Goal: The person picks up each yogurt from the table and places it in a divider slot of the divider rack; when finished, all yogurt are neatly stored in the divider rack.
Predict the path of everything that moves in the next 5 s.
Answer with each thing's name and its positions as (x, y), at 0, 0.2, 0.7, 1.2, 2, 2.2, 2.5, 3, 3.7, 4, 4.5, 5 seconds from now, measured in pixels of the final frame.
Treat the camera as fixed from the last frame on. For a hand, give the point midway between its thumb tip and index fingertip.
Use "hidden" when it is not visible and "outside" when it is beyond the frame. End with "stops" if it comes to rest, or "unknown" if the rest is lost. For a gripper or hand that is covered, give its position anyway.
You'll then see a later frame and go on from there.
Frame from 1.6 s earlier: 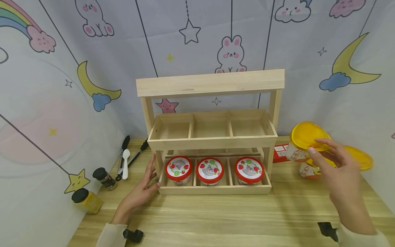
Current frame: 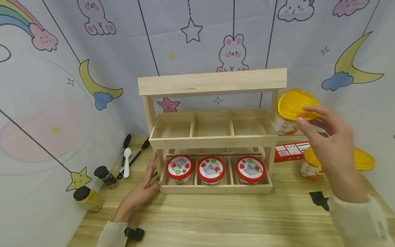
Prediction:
yellow-lidded yogurt cup: (295, 111) (291, 110) (275, 111) (260, 111) (236, 113) (229, 113) (221, 114) (204, 114) (189, 114) (183, 115) (175, 119) (171, 121)
right hand: (295, 114) (291, 113) (275, 113) (260, 113) (236, 114) (230, 114) (221, 115) (205, 117) (190, 121) (185, 122) (175, 124) (171, 125)

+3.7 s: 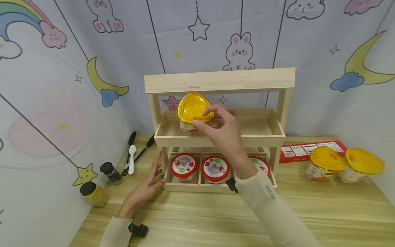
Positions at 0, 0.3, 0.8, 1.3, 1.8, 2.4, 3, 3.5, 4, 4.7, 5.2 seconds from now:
yellow-lidded yogurt cup: (194, 113) (188, 113) (180, 118) (176, 120) stops
right hand: (196, 120) (190, 121) (181, 122) (176, 123) (175, 122) (178, 120) (202, 122) (232, 126) (262, 129) (300, 146) (316, 157)

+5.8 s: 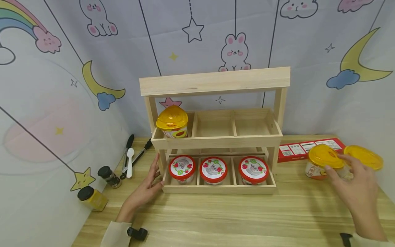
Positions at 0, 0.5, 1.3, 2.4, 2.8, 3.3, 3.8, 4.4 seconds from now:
yellow-lidded yogurt cup: (323, 161) (324, 162) (323, 161) (326, 161) (328, 149) (324, 136) (320, 125) (316, 116)
right hand: (327, 160) (327, 159) (320, 159) (322, 158) (325, 147) (324, 136) (321, 128) (318, 117)

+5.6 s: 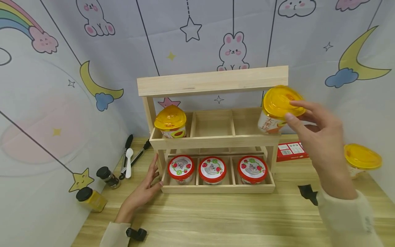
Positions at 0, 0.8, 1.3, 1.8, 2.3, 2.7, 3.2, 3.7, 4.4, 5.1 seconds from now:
yellow-lidded yogurt cup: (280, 110) (250, 111) (234, 112) (222, 113) (217, 115) (215, 118) stops
right hand: (284, 110) (253, 110) (236, 111) (224, 113) (217, 117) (215, 120) (211, 121) (213, 120) (239, 120) (280, 124)

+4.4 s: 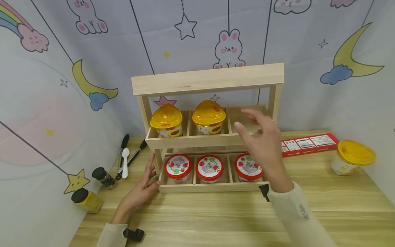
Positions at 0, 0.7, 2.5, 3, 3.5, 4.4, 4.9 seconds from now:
right hand: (235, 118) (276, 122) (358, 145) (362, 147) (363, 151) (356, 152) (355, 152)

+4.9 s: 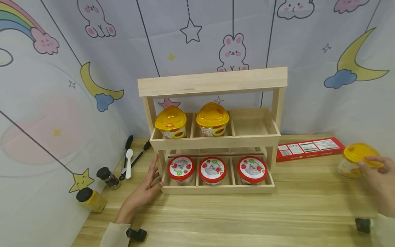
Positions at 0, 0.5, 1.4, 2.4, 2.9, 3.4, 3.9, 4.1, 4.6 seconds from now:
yellow-lidded yogurt cup: (358, 160) (359, 162) (356, 148) (339, 129) (328, 123) (312, 117) (299, 113) (294, 112) (280, 111)
right hand: (359, 157) (360, 157) (357, 146) (345, 130) (334, 127) (315, 121) (303, 119) (298, 118) (285, 116)

